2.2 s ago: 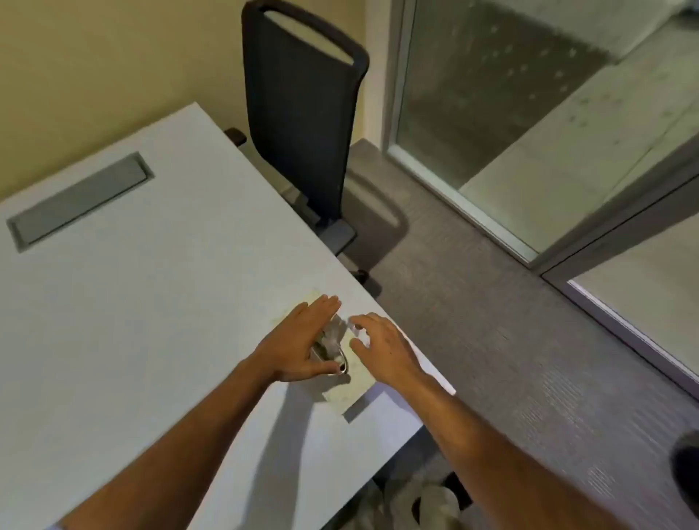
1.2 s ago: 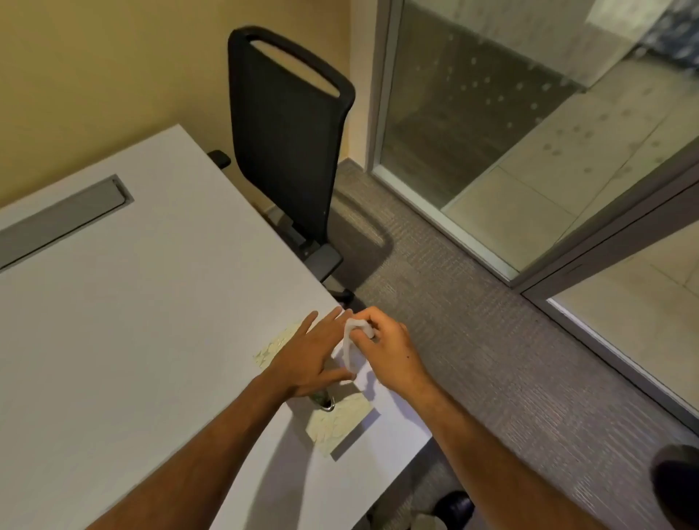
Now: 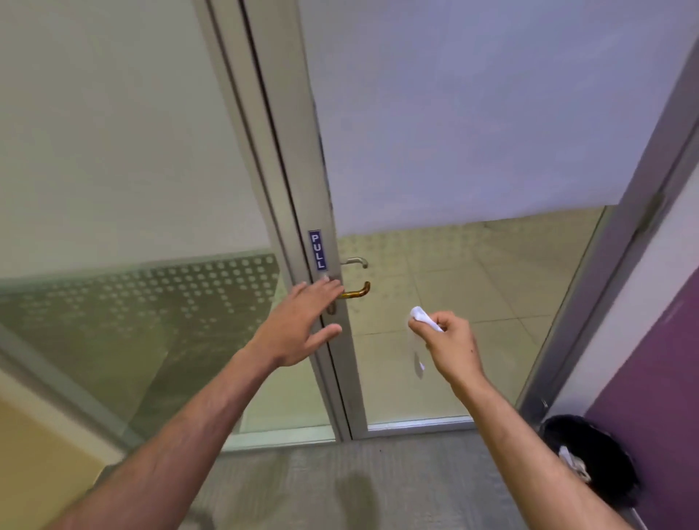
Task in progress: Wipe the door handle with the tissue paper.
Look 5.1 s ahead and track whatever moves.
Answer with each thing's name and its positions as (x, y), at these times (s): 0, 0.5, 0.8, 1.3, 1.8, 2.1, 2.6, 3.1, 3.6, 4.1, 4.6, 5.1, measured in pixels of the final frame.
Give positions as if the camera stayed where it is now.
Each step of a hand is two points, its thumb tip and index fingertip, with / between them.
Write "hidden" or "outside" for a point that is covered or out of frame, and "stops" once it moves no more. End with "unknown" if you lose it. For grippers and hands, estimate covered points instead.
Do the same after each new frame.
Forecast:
white tissue paper: (421, 328) (380, 279) (371, 260) (367, 284) (365, 285) (364, 284) (353, 291) (351, 289) (323, 278) (319, 278) (329, 285) (340, 293)
left hand: (339, 325)/(340, 284) (341, 231)/(351, 203) (335, 214)/(353, 192) (337, 215)/(355, 193) (335, 218)/(355, 196) (336, 216)/(354, 197) (335, 215)/(353, 198) stops
right hand: (414, 320)/(430, 342) (386, 273)/(380, 284) (371, 257)/(379, 274) (366, 275)/(367, 282) (373, 280)/(375, 276) (363, 281)/(369, 283) (357, 292)/(361, 293) (358, 292)/(361, 287) (330, 281)/(332, 283) (320, 279)/(325, 285) (344, 308)/(334, 298) (344, 295)/(343, 294)

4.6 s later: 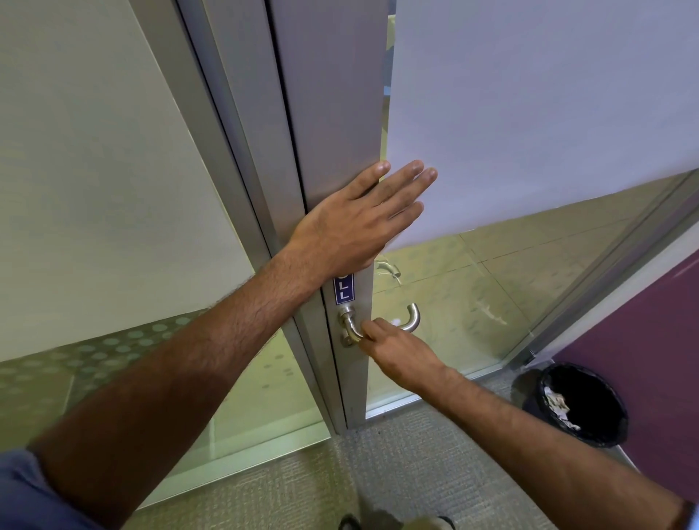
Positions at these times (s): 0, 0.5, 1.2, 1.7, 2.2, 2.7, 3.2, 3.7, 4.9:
white tissue paper: (362, 331) (385, 342) (372, 342) (411, 308) (408, 338) (351, 331) (422, 322) (339, 342) (355, 330)
right hand: (388, 359)/(369, 346) (386, 340)/(387, 341) (377, 342)/(375, 351) (414, 307)/(414, 309) (409, 340)/(402, 334) (352, 330)/(346, 323) (421, 332)/(420, 323) (346, 337)/(337, 336) (350, 330)/(352, 327)

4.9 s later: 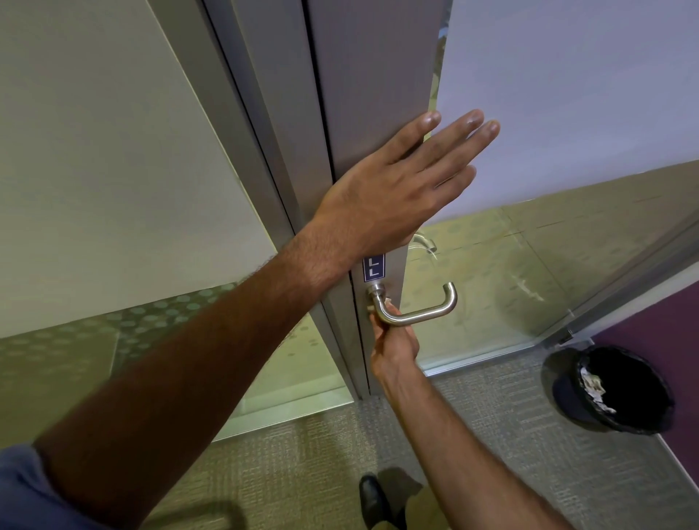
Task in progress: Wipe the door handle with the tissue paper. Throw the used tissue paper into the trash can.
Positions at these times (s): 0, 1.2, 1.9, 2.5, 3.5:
white tissue paper: (384, 308) (438, 290) (440, 320) (544, 285) (688, 379)
left hand: (428, 177)/(464, 155) (425, 185)/(465, 149) (423, 185)/(467, 153) (527, 262)/(577, 209) (658, 356)/(667, 337)
right hand: (379, 307)/(381, 304) (442, 284)/(436, 286) (437, 318)/(446, 327) (553, 281)/(560, 264) (690, 380)/(695, 381)

